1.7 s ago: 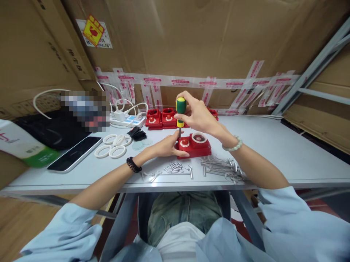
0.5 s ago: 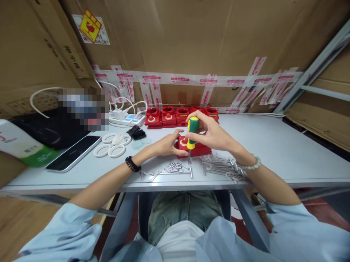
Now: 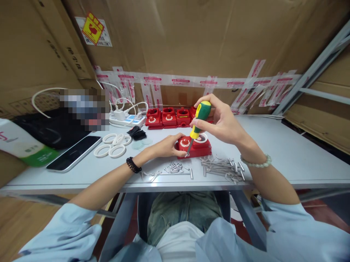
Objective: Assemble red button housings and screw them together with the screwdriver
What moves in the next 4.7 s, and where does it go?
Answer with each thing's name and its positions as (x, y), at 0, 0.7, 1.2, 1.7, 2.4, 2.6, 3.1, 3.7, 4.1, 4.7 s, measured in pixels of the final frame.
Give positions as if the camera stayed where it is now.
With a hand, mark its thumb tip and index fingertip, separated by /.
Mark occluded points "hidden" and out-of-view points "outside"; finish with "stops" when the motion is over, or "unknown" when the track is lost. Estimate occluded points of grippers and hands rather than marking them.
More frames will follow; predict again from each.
green and yellow screwdriver: (199, 124) (197, 119) (195, 121) (192, 122) (185, 124) (184, 123) (185, 122) (187, 124) (188, 124) (186, 123)
left hand: (188, 154)/(188, 142) (190, 155)/(187, 143) (190, 154)/(187, 144) (190, 154)/(185, 145) (189, 154)/(187, 144) (189, 154)/(185, 144) (187, 141)/(183, 140) (188, 144)/(184, 143) stops
right hand: (193, 124)/(197, 109) (192, 117)/(199, 104) (190, 121)/(195, 108) (187, 124)/(188, 110) (184, 126)/(176, 107) (175, 123)/(178, 106) (181, 122)/(181, 103) (178, 126)/(179, 108) (179, 126)/(182, 110) (180, 127)/(182, 106)

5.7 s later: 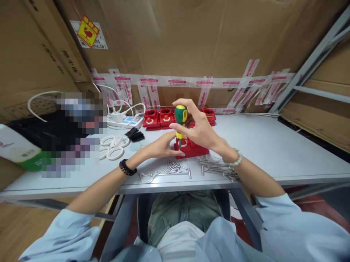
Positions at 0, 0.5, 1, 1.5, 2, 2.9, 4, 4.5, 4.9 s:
green and yellow screwdriver: (180, 124) (178, 125) (181, 125) (182, 123) (184, 122) (204, 107) (209, 124) (215, 150) (227, 126)
red button housing with white ring: (192, 148) (190, 146) (191, 146) (191, 147) (192, 147) (191, 146) (179, 140) stops
left hand: (184, 155)/(186, 139) (185, 156)/(189, 135) (185, 156)/(189, 135) (186, 156)/(186, 139) (186, 156)/(188, 139) (185, 154)/(185, 139) (168, 150)/(174, 131) (176, 151)/(180, 129) (174, 150)/(178, 129)
right hand: (172, 126)/(173, 106) (171, 132)/(171, 110) (176, 130)/(172, 109) (174, 127)/(176, 108) (176, 123)/(177, 108) (196, 101)/(198, 85) (199, 133)/(201, 130) (211, 164)/(210, 160) (217, 134)/(220, 135)

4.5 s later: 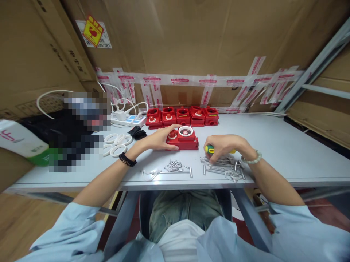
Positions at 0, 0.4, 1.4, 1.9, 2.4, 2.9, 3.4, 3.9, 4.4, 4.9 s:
green and yellow screwdriver: (218, 149) (231, 125) (248, 115) (244, 119) (221, 128) (221, 127) (231, 119) (219, 116) (219, 117) (217, 118)
metal pin with white cord: hidden (218, 145) (215, 122) (221, 116) (213, 136) (206, 142) stops
left hand: (179, 149)/(183, 128) (177, 149)/(181, 128) (194, 131)/(191, 135) (184, 124)/(181, 128) (186, 128)/(186, 126) (189, 133)/(193, 129) (189, 129)/(188, 134) (191, 134)/(193, 129) (190, 135)/(190, 131) (188, 136)/(188, 127)
right hand: (213, 164)/(212, 160) (220, 134)/(223, 134) (226, 106)/(230, 109) (228, 110)/(230, 111) (218, 135)/(219, 135) (214, 132)/(211, 131) (238, 92)/(232, 105) (228, 95)/(227, 108) (228, 95)/(228, 108) (224, 98)/(225, 110)

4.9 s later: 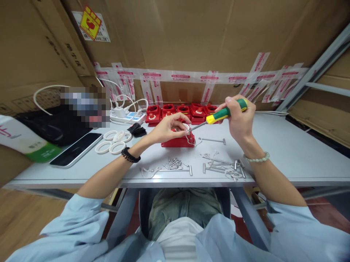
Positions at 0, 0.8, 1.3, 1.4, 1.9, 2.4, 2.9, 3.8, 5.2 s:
green and yellow screwdriver: (218, 116) (218, 114) (228, 110) (228, 111) (223, 113) (224, 113) (223, 113) (214, 117) (209, 131)
red button housing with white ring: (178, 139) (178, 139) (174, 131) (174, 123) (176, 125) (176, 124) (177, 123) (172, 123) (174, 139)
left hand: (189, 134)/(188, 125) (189, 132)/(191, 120) (180, 138)/(183, 119) (178, 133)/(180, 111) (180, 134)/(182, 110) (181, 132)/(180, 108) (181, 132)/(180, 108) (177, 129)/(176, 108) (184, 142)/(187, 137)
right hand: (226, 95)/(227, 107) (222, 100)/(226, 107) (236, 95)/(240, 101) (235, 95)/(239, 102) (230, 97)/(234, 103) (229, 96)/(234, 104) (229, 99)/(233, 104) (221, 104)/(222, 114) (209, 125)/(215, 131)

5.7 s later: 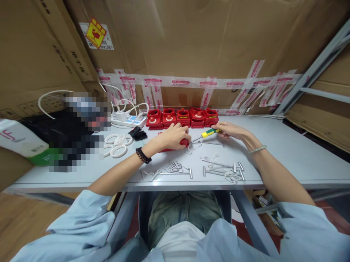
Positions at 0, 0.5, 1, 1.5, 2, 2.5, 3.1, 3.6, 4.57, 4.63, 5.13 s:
green and yellow screwdriver: (208, 133) (220, 122) (258, 114) (268, 119) (258, 121) (233, 127) (243, 129) (249, 118) (218, 118) (218, 119) (225, 128)
red button housing with white ring: (174, 143) (174, 142) (177, 141) (225, 139) (221, 140) (222, 137) (229, 137) (237, 126) (230, 117) stops
metal pin with white cord: (205, 143) (205, 143) (205, 143) (225, 150) (225, 149) (224, 149) (230, 151) (238, 138) hidden hidden hidden
red housing cover: (211, 114) (211, 114) (211, 114) (211, 114) (211, 114) (211, 114) (211, 114) (211, 114) (210, 115) (211, 115) (213, 125)
red housing base with black switch: (211, 123) (211, 123) (211, 123) (211, 123) (211, 123) (211, 123) (211, 123) (211, 123) (209, 123) (210, 123) (212, 132)
left hand: (185, 145)/(188, 144) (184, 145)/(189, 144) (187, 142)/(191, 143) (226, 144)/(231, 145) (224, 148)/(230, 145) (187, 133)/(195, 127) (175, 142)/(180, 137) (174, 143)/(178, 138) stops
right hand: (209, 127)/(218, 132) (224, 109)/(228, 116) (250, 105)/(258, 107) (256, 106)/(264, 110) (240, 115)/(247, 119) (219, 136)/(216, 123) (231, 136)/(230, 128) (237, 124)/(245, 120) (214, 123)/(211, 113) (215, 123)/(211, 114) (216, 135)/(222, 130)

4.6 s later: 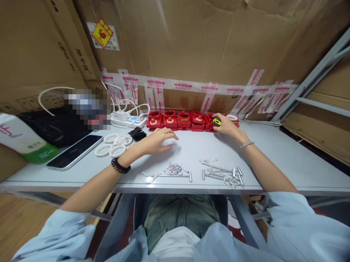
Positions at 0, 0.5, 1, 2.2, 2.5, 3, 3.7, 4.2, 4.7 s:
green and yellow screwdriver: (218, 123) (225, 133) (226, 137) (208, 137) (211, 134) (217, 146) stops
red housing cover: (211, 119) (214, 129) (212, 135) (186, 144) (186, 140) (191, 128) (206, 122) (209, 125) (208, 126)
red housing base with black switch: (210, 127) (213, 136) (212, 144) (188, 152) (186, 148) stops
left hand: (173, 145)/(177, 141) (174, 145)/(177, 141) (174, 145)/(177, 141) (180, 161)/(186, 135) (182, 149)/(185, 132) (186, 138)/(185, 122) (171, 123)/(172, 118) (137, 130)/(134, 130) (129, 142)/(123, 134)
right hand: (215, 128)/(211, 118) (215, 139)/(221, 134) (217, 148)/(225, 142) (195, 144)/(197, 140) (200, 136)/(205, 138) (199, 140)/(196, 130) (208, 129)/(207, 119) (212, 126)/(207, 121) (210, 129)/(208, 123)

